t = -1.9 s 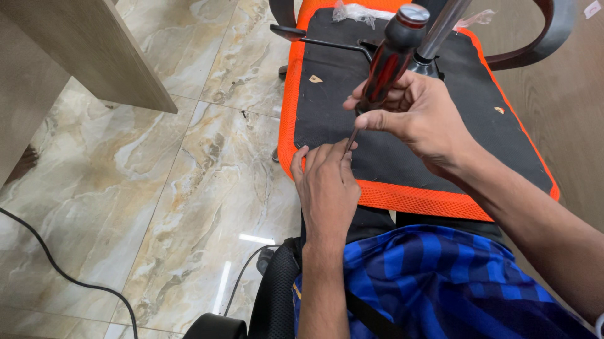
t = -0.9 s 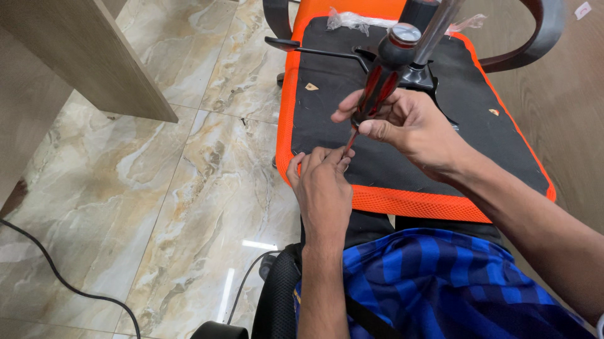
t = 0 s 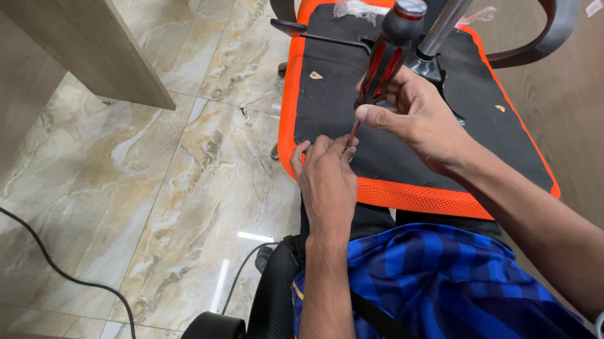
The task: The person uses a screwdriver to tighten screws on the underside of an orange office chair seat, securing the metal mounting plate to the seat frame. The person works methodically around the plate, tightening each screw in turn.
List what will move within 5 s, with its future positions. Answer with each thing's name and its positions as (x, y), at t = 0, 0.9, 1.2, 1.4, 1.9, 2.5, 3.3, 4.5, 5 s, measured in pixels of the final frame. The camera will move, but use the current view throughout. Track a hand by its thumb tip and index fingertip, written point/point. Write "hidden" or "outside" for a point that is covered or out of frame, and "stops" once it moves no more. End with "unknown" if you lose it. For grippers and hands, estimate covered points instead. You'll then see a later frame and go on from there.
left hand: (350, 146)/(352, 141) (349, 146)/(351, 139) (354, 144)/(351, 141) (352, 144)/(352, 139) (355, 142)/(352, 138) (358, 138)/(358, 135) (381, 108)/(371, 94) (357, 135)/(362, 138) (359, 135)/(366, 132)
right hand: (358, 114)/(359, 82) (375, 93)/(362, 71) (374, 99)/(368, 77) (368, 101)/(366, 77) (367, 98)/(361, 81) (381, 93)/(368, 67) (393, 77)/(367, 58) (373, 86)/(370, 74) (369, 106)/(365, 91)

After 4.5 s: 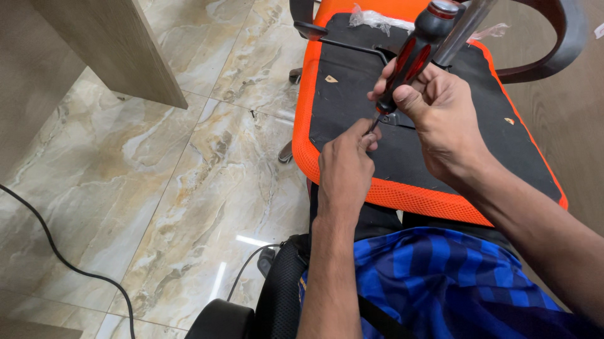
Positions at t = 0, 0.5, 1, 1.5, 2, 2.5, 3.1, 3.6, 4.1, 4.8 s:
red and black screwdriver: (406, 68) (408, 71) (405, 69) (408, 77) (468, 55) (510, 101) (531, 98) (568, 105) (564, 106) (543, 97)
left hand: (369, 135)/(374, 138) (371, 135)/(378, 133) (371, 135)/(377, 134) (372, 139)/(374, 121) (431, 112)/(430, 112) (415, 113)/(415, 117) (413, 146)/(409, 126) (404, 136)/(399, 124) (469, 139)/(470, 126) (463, 127)/(467, 124)
right hand: (390, 87)/(386, 75) (384, 106)/(381, 92) (382, 97)/(379, 84) (382, 107)/(377, 95) (461, 44)/(452, 43) (515, 88)/(504, 93) (534, 91)/(524, 91) (572, 91)/(567, 96) (571, 91)/(567, 94) (525, 96)/(549, 80)

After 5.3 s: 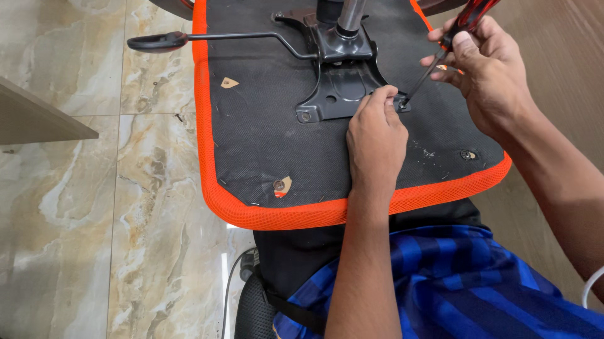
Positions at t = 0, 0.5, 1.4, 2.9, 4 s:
red and black screwdriver: (453, 36) (451, 34) (457, 36) (488, 15) (465, 19)
left hand: (389, 98)/(392, 89) (444, 148)/(428, 123) (481, 38)/(450, 26) (423, 99)/(423, 70) (421, 86)/(423, 76)
right hand: (460, 37)/(455, 31) (449, 36)/(442, 32) (437, 36)/(439, 56) outside/(474, 27) (450, 26)/(442, 26)

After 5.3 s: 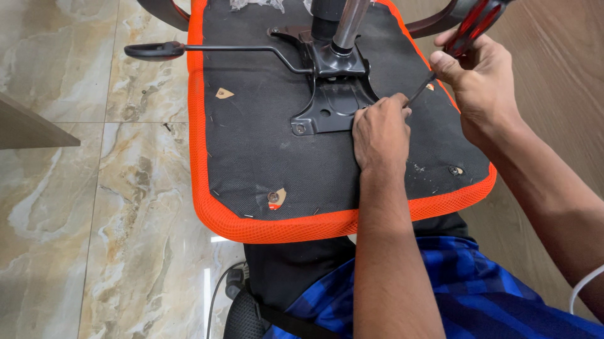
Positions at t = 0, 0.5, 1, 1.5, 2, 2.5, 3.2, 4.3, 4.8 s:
left hand: (407, 112)/(404, 106) (404, 115)/(402, 107) (401, 124)/(403, 104) (400, 127)/(400, 101) (400, 132)/(399, 105) (400, 131)/(398, 105) (400, 120)/(387, 106) (396, 129)/(391, 115) (391, 124)/(384, 108)
right hand: (434, 59)/(440, 47) (427, 59)/(435, 56) (423, 67)/(434, 66) (435, 65)/(441, 58) (447, 67)/(448, 43) (446, 64)/(449, 32) (450, 65)/(452, 41) (457, 63)/(455, 37) (453, 69)/(457, 38)

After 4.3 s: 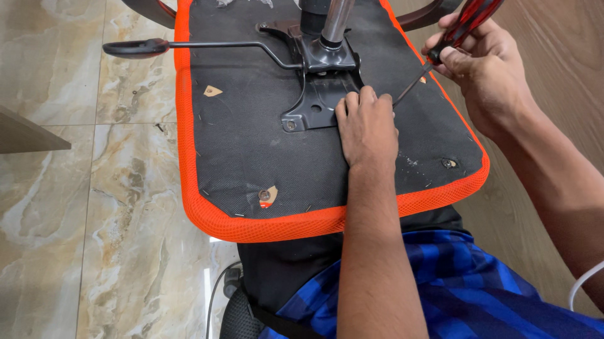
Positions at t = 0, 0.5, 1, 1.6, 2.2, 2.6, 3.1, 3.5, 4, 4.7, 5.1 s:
red and black screwdriver: (447, 41) (451, 46) (462, 45) (408, 95) (403, 99) (404, 100) (403, 99) (402, 101) (403, 102) (411, 98) (421, 96)
left hand: (390, 123)/(385, 108) (385, 118)/(377, 102) (389, 128)/(386, 109) (384, 108)/(383, 102) (377, 108)/(368, 87) (378, 115)/(368, 93) (377, 115)/(373, 104) (380, 113)/(379, 109) (385, 115)/(381, 111) (388, 114)/(385, 106) (391, 107)/(391, 100)
right hand: (449, 54)/(447, 27) (445, 60)/(450, 27) (442, 49)/(444, 29) (392, 113)/(408, 119) (391, 116)/(396, 110) (389, 117)/(402, 108) (390, 116)/(399, 108) (388, 117)/(403, 103) (394, 119)/(401, 109) (402, 115)/(406, 109) (404, 111)/(412, 118)

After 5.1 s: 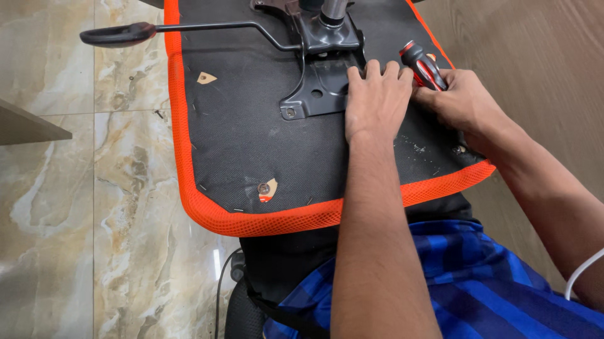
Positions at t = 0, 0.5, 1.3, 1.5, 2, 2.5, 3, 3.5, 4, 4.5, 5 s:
red and black screwdriver: (429, 74) (411, 77) (404, 81) (404, 80) (402, 80) (402, 82) (401, 83) (404, 84) (405, 85) (407, 82) (412, 80)
left hand: (397, 88)/(397, 79) (383, 72)/(376, 78) (369, 70)/(363, 79) (369, 71)/(363, 78) (371, 79)/(364, 73) (370, 83)/(363, 77) (371, 90)/(363, 78) (373, 97)/(366, 82) (372, 94)/(367, 81) (376, 99)/(371, 87) (393, 106)/(393, 96)
right hand: (411, 92)/(420, 99) (393, 96)/(415, 97) (394, 101)/(405, 92) (398, 103)/(401, 91) (399, 101)/(396, 83) (396, 101)/(399, 86) (393, 103)/(400, 90) (392, 103)/(401, 91) (393, 103)/(404, 87) (393, 102)/(407, 91) (405, 103)/(409, 94)

